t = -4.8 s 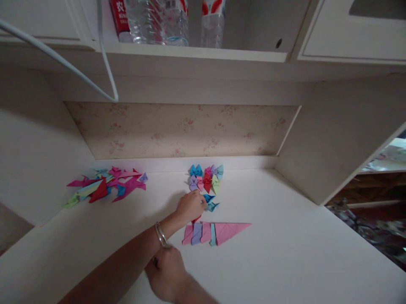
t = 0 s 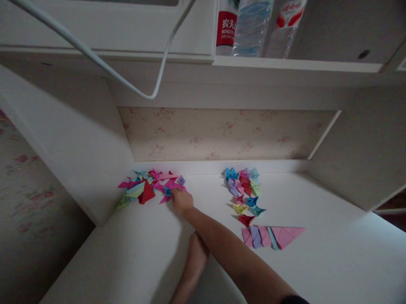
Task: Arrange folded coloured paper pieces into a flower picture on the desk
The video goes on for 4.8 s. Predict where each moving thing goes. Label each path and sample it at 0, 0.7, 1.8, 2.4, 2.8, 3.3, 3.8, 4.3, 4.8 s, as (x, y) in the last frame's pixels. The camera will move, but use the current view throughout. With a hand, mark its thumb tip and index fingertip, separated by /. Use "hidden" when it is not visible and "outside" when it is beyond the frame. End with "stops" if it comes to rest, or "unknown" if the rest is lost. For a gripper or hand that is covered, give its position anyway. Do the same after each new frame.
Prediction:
blue paper crane: (168, 192) (249, 202) (262, 220) stops
lavender paper crane: (181, 181) (181, 181) (181, 181) (181, 181) (181, 181) (181, 181) (183, 180) (192, 181) (219, 222)
left hand: (214, 232)/(215, 236) (216, 228)/(212, 242) (216, 230)/(212, 243) (218, 233)/(215, 247) (218, 231)/(215, 245) (210, 215)/(210, 226) (187, 184)/(184, 181) (191, 185)/(190, 182) (217, 225)/(211, 219)
right hand: (173, 196)/(171, 194) (262, 206)/(257, 205) (280, 219)/(269, 219) (241, 269)/(235, 276) (220, 271)/(214, 278) (218, 280)/(210, 284) (215, 284)/(209, 287) (218, 272)/(215, 281) (248, 233)/(242, 222)

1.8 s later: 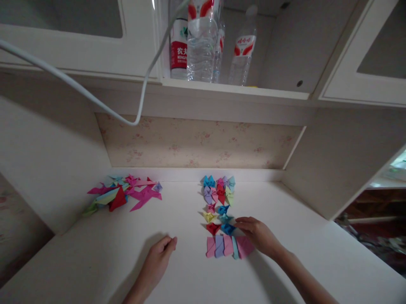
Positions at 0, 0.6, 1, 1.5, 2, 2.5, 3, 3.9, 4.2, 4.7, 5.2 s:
lavender paper crane: (158, 187) (158, 187) (158, 187) (158, 187) (160, 186) (169, 188) (185, 231) (188, 236) stops
left hand: (177, 238)/(172, 251) (178, 241)/(174, 255) (178, 239)/(174, 254) (176, 223)/(175, 234) (161, 191)/(159, 188) (164, 192)/(165, 189) (177, 232)/(174, 227) (184, 238)/(184, 235) (182, 237)/(182, 236) stops
right hand: (241, 226)/(232, 227) (191, 277)/(184, 284) (172, 280)/(165, 288) (170, 290)/(161, 294) (170, 294)/(162, 298) (172, 282)/(167, 291) (201, 241)/(202, 230) (198, 237)/(195, 244) stops

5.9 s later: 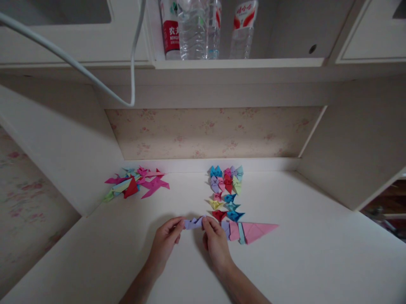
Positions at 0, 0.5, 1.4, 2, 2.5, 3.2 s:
lavender paper crane: (193, 223) (194, 223) (200, 197) (244, 197) (243, 199) (240, 199)
left hand: (184, 222)/(187, 220) (185, 222)/(187, 221) (194, 203)/(194, 205) (239, 194)/(238, 199) (239, 193)/(236, 196) (184, 222)/(172, 232)
right hand: (203, 217)/(201, 226) (204, 217)/(202, 227) (200, 223)/(194, 229) (193, 240)/(181, 237) (191, 244)/(181, 243) (186, 240)/(182, 252)

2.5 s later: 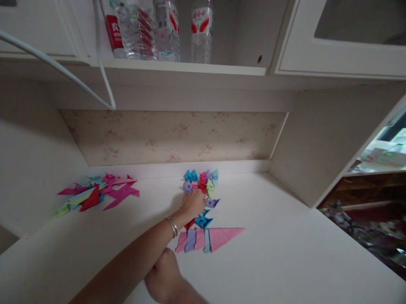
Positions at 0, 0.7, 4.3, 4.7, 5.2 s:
magenta paper crane: (109, 179) (109, 179) (137, 221) (146, 231) (141, 229)
left hand: (207, 198)/(204, 201) (142, 235)/(127, 248) (141, 247)/(147, 229) (142, 236)/(148, 230) (139, 234)/(145, 228)
right hand: (146, 261)/(134, 261) (139, 256)/(134, 271) (140, 226)/(144, 219) (150, 240)/(153, 232) (137, 247)/(143, 236)

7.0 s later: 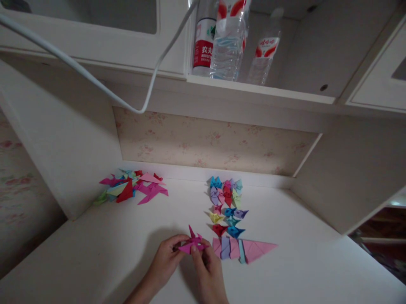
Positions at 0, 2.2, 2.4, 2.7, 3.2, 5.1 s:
magenta paper crane: (194, 243) (246, 189) stops
left hand: (191, 247)/(194, 242) (185, 235)/(188, 241) (185, 236)/(188, 242) (184, 236)/(187, 240) (184, 237)/(187, 239) (116, 185)/(119, 185)

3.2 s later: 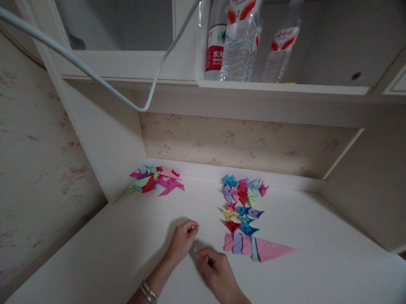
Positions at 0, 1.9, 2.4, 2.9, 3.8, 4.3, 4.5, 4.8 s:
magenta paper crane: (138, 175) (138, 173) (143, 173) (147, 173) (210, 235) (210, 238) (213, 232) (212, 234)
left hand: (198, 226)/(201, 228) (142, 177)/(144, 177) unknown
right hand: (198, 254)/(195, 263) (200, 247)/(199, 257) (200, 246)/(200, 256) (201, 246)/(200, 255) (221, 229)/(210, 237) (216, 233)/(212, 229) (220, 235)/(218, 225) (217, 239)/(219, 232)

